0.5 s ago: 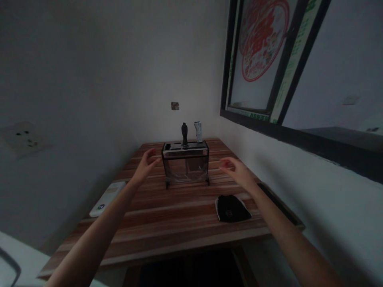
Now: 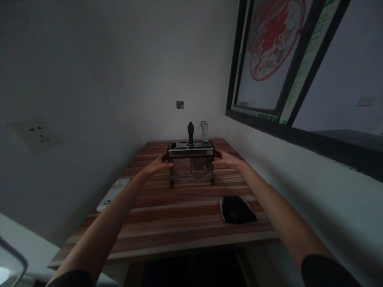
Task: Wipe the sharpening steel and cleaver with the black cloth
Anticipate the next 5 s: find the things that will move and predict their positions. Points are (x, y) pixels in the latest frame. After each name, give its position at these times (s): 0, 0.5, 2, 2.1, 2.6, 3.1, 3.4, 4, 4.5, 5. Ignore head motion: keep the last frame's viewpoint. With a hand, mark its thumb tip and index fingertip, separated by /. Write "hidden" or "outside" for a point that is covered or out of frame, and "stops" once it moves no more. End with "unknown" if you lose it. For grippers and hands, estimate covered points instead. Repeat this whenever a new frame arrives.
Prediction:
knife rack holding sharpening steel and cleaver: (191, 162) (191, 162) (226, 165) stops
left hand: (174, 164)/(175, 153) (174, 164)/(175, 154) (208, 166)/(205, 153) (208, 166)/(205, 152) (207, 165)/(204, 153) (203, 172)/(202, 160) (228, 222)/(233, 206) (223, 219)/(227, 203) (192, 224)/(196, 230) (196, 227)/(197, 232)
right hand: (212, 165)/(207, 151) (211, 162)/(206, 151) (249, 165)/(243, 155) (249, 165)/(243, 155) (248, 165)/(243, 156) (254, 165)/(253, 157) (247, 206)/(244, 200) (244, 202)/(239, 199) (191, 225)/(194, 239) (211, 235)/(212, 249)

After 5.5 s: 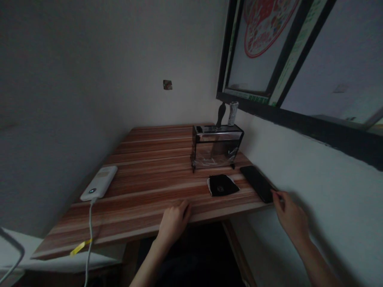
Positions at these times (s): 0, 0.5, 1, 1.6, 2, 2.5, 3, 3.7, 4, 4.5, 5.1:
right hand: (274, 195)/(274, 194) (238, 196)/(235, 200) (186, 201)/(192, 211) stops

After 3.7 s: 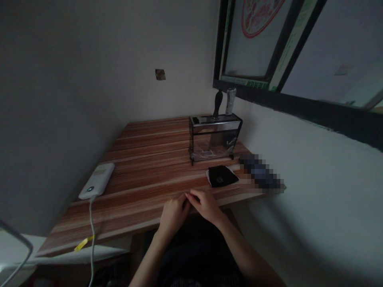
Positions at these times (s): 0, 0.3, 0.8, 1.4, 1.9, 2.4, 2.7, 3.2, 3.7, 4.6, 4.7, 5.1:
left hand: (187, 198)/(189, 202) (187, 199)/(189, 202) (187, 199)/(189, 201) (187, 199)/(189, 202) (187, 199)/(189, 202) (186, 199)/(190, 201) (186, 198)/(189, 201) (176, 159)/(177, 165) (191, 135)/(185, 125) (198, 136)/(194, 123) (198, 136)/(193, 122) (194, 132)/(190, 118)
right hand: (187, 195)/(192, 204) (187, 195)/(192, 203) (187, 195)/(192, 203) (187, 195)/(192, 204) (187, 195)/(192, 204) (187, 196)/(191, 205) (188, 195)/(192, 204) (232, 154)/(234, 166) (236, 135)/(231, 126) (236, 133)/(232, 126) stops

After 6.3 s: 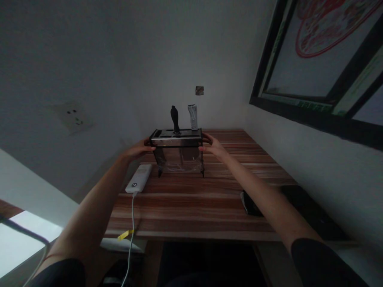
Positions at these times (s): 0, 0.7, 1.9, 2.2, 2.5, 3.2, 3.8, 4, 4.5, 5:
black cloth: (253, 204) (253, 204) (253, 204) (260, 204) (258, 203) (219, 188) (172, 194) (172, 195) (170, 191) (174, 191)
left hand: (157, 149)/(160, 141) (151, 150)/(153, 143) (215, 172)/(221, 170) (245, 196)/(243, 192) (247, 200)/(243, 191) (209, 183)/(209, 177) (164, 190)/(164, 183) (163, 191)/(165, 182) (160, 187)/(164, 179) (167, 190)/(172, 182)
right hand: (198, 149)/(198, 133) (190, 151)/(191, 135) (250, 170)/(246, 165) (272, 193)/(273, 194) (266, 199)/(269, 201) (230, 188)/(227, 184) (185, 199)/(177, 191) (184, 200)/(177, 192) (180, 199)/(176, 191) (180, 199)/(178, 187)

